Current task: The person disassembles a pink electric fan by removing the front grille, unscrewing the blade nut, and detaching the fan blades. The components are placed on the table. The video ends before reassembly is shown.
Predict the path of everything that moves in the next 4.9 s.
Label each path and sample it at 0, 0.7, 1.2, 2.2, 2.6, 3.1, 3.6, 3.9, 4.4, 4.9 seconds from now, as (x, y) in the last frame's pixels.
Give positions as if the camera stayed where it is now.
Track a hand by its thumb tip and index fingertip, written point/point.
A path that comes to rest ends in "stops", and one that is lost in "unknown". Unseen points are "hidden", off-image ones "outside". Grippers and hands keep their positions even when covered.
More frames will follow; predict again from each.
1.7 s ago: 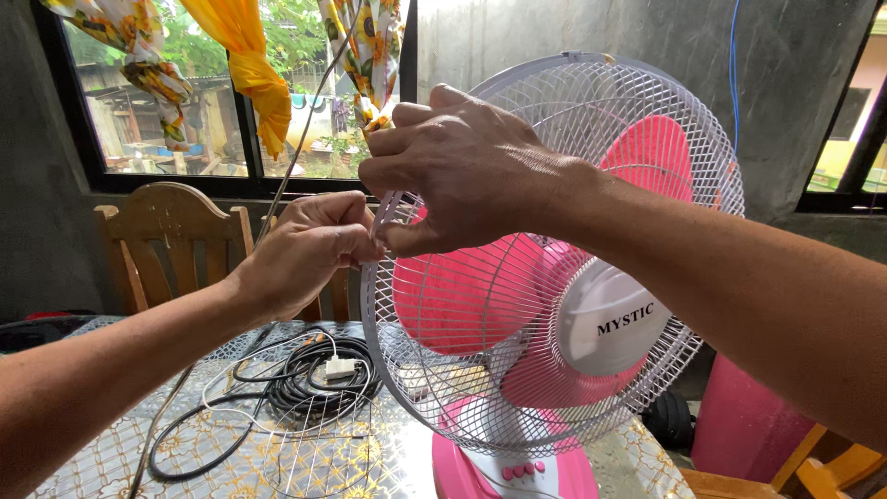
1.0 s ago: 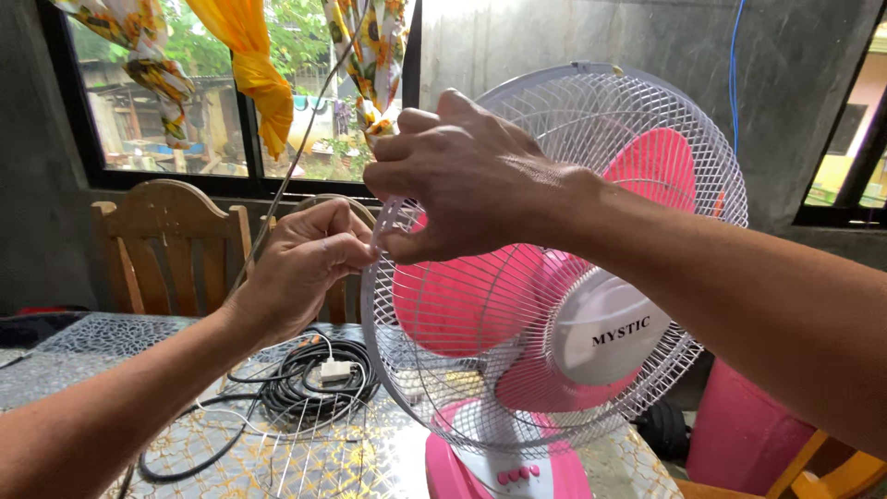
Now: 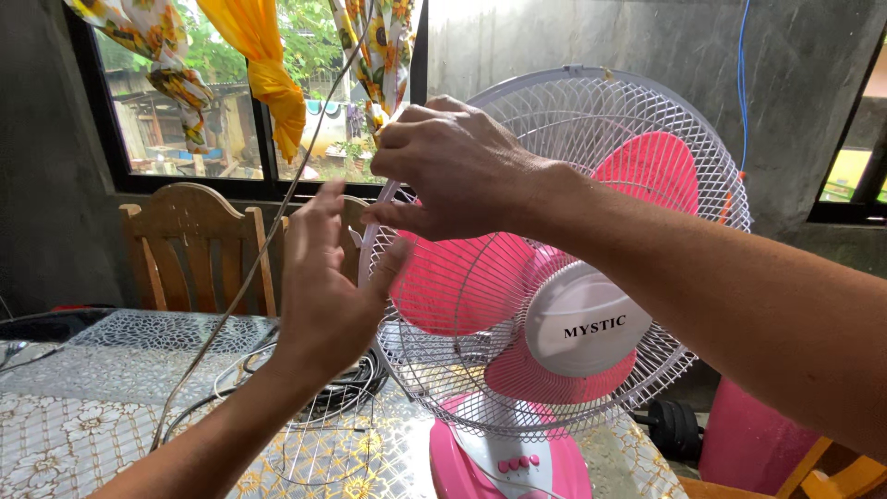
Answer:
white wire front fan grille with MYSTIC badge: (578, 294) (575, 298) (579, 291) (567, 288) (564, 283) (557, 291) (544, 290) (543, 288) (549, 296) (554, 295)
pink electric desk fan: (541, 283) (570, 280) (580, 272) (588, 277) (587, 275) (583, 276) (562, 275) (557, 274) (574, 277) (574, 277)
left hand: (408, 246)/(337, 184) (489, 303)/(380, 179) (492, 300)/(385, 180) (393, 253)/(361, 284) (412, 257)/(399, 265) (405, 288)/(338, 287) (390, 391)/(412, 384) (411, 410)/(429, 409) (405, 405)/(419, 405) (392, 390)/(396, 386)
right hand: (367, 222)/(394, 179) (488, 209)/(492, 90) (553, 213)/(583, 81) (642, 243)/(749, 160) (631, 236)/(743, 153) (640, 251)/(749, 161) (669, 248)/(756, 198) (656, 268)/(759, 214) (743, 304)/(774, 303) (637, 397)/(652, 411)

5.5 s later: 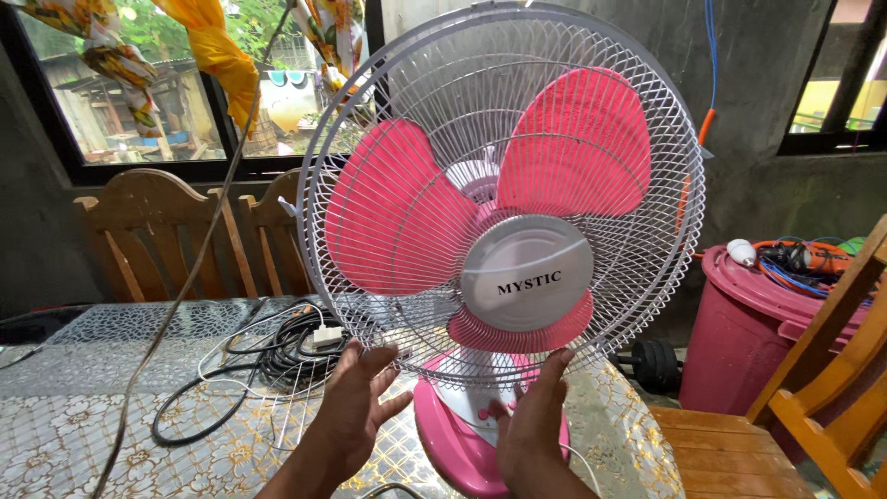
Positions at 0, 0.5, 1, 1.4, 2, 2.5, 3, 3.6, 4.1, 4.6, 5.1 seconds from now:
white wire front fan grille with MYSTIC badge: (520, 249) (539, 249) (543, 246) (547, 245) (538, 244) (545, 235) (532, 222) (525, 220) (522, 226) stops
left hand: (390, 349)/(361, 349) (378, 323)/(401, 347) (373, 298)/(386, 345) (365, 215)/(327, 237) (375, 185)/(327, 209) (378, 171)/(316, 204) (364, 163)/(344, 217) (359, 169)/(343, 218) (357, 176)/(338, 226) (351, 182)/(335, 230) (349, 187)/(342, 227)
right hand: (569, 353)/(555, 371) (484, 390)/(447, 383) (442, 376)/(435, 378) (428, 355)/(419, 350) (452, 350)/(422, 350) (437, 377)/(417, 376) (430, 370)/(411, 389) (416, 369)/(402, 367) (423, 356)/(413, 360) (414, 362)/(415, 364) (410, 360)/(428, 362)

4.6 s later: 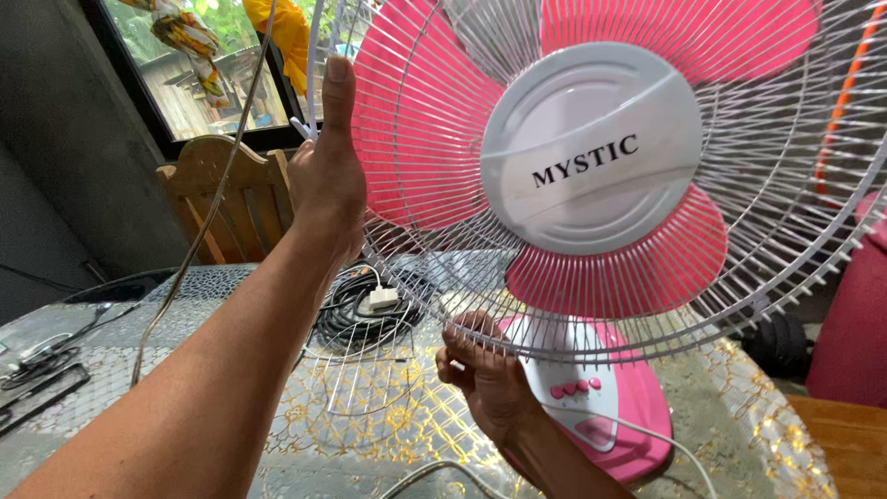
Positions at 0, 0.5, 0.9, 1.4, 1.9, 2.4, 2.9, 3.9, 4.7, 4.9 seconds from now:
white wire front fan grille with MYSTIC badge: (592, 144) (589, 146) (584, 143) (589, 140) (609, 149) (601, 177) (589, 180) (594, 159) (612, 141) (599, 153)
left hand: (338, 80)/(332, 159) (339, 91)/(345, 158) (339, 92)/(348, 134) (343, 103)/(348, 112) (336, 99)/(343, 110) (313, 95)/(338, 146) (313, 123)/(307, 170) (402, 149)/(304, 211) (387, 145)/(310, 208) (364, 160)/(309, 211)
right hand: (448, 336)/(451, 338) (443, 333)/(468, 336) (442, 331)/(469, 328) (455, 325)/(472, 325) (450, 332)/(461, 329) (525, 377)/(518, 369) (683, 384)/(652, 386) (847, 147)/outside (826, 128)/outside (842, 131)/outside

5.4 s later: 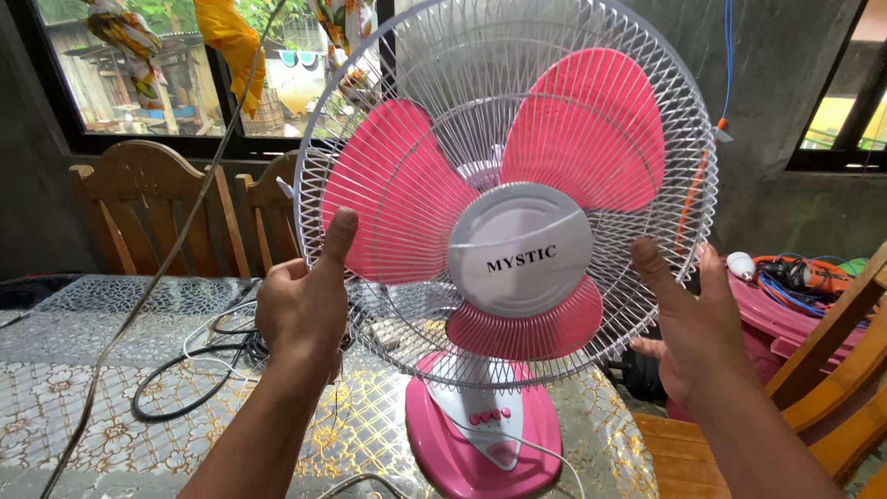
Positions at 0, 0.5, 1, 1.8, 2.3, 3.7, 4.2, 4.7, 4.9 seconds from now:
white wire front fan grille with MYSTIC badge: (517, 231) (522, 235) (526, 233) (516, 230) (507, 250) (505, 302) (456, 352) (432, 361) (424, 367)
left hand: (344, 219)/(322, 272) (354, 229)/(344, 298) (361, 225)/(304, 273) (308, 232)/(307, 275) (375, 365)/(391, 349) (291, 352)/(256, 350) (188, 410)/(187, 378) (157, 419)/(139, 376) (150, 420)/(130, 389)
right hand: (647, 248)/(695, 244) (652, 243)/(676, 234) (661, 236)/(706, 233) (669, 227)/(697, 227) (693, 237)/(688, 244) (706, 309)/(683, 303) (671, 375)/(660, 380) (680, 407)/(667, 431) (673, 411)/(658, 436)

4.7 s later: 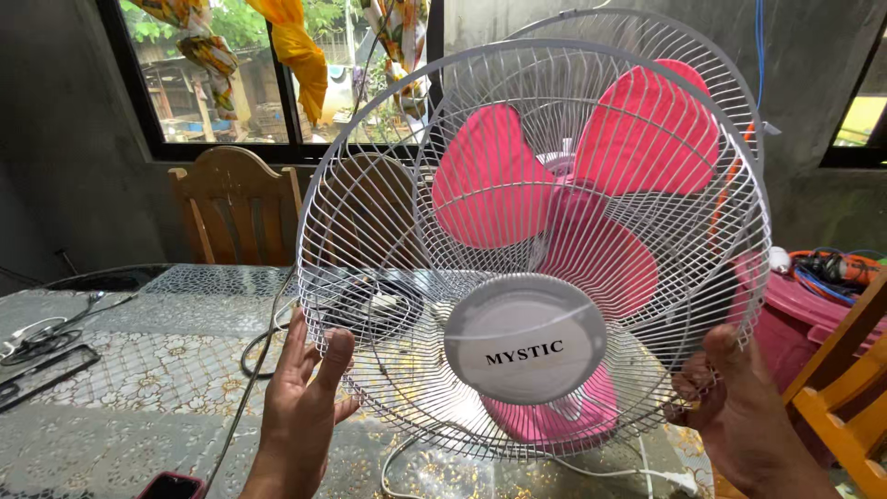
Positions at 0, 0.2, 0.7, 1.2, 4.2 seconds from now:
white wire front fan grille with MYSTIC badge: (527, 298) (520, 304) (525, 301) (564, 302) (450, 453)
left hand: (343, 327)/(294, 315) (335, 330)/(287, 325) (339, 321)/(301, 313) (387, 309)/(354, 295) (339, 471)/(314, 469)
right hand: (729, 333)/(716, 360) (723, 338)/(709, 365) (734, 338)/(711, 364) (783, 352)/(764, 380) (577, 480)/(591, 495)

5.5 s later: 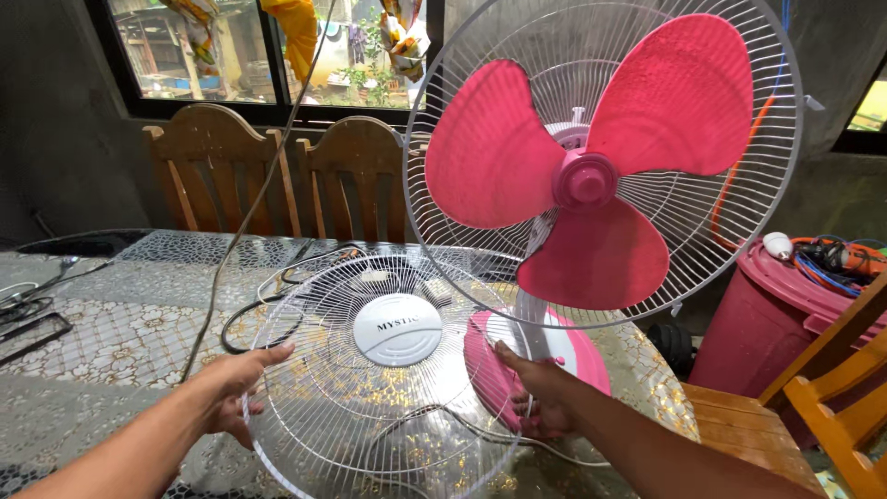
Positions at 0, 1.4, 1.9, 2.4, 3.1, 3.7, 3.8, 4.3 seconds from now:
white wire front fan grille with MYSTIC badge: (394, 347) (242, 349) (267, 361) (308, 387) (335, 373) (327, 376) (325, 376) (332, 374)
left hand: (291, 348)/(251, 372) (125, 380)/(141, 402) unknown
right hand: (502, 349)/(516, 372) (359, 380)/(378, 431) (379, 381)/(400, 404) (413, 396)/(436, 417) (399, 372)/(446, 369) (374, 399)/(408, 343) (375, 399)/(408, 341) (391, 402)/(420, 340)

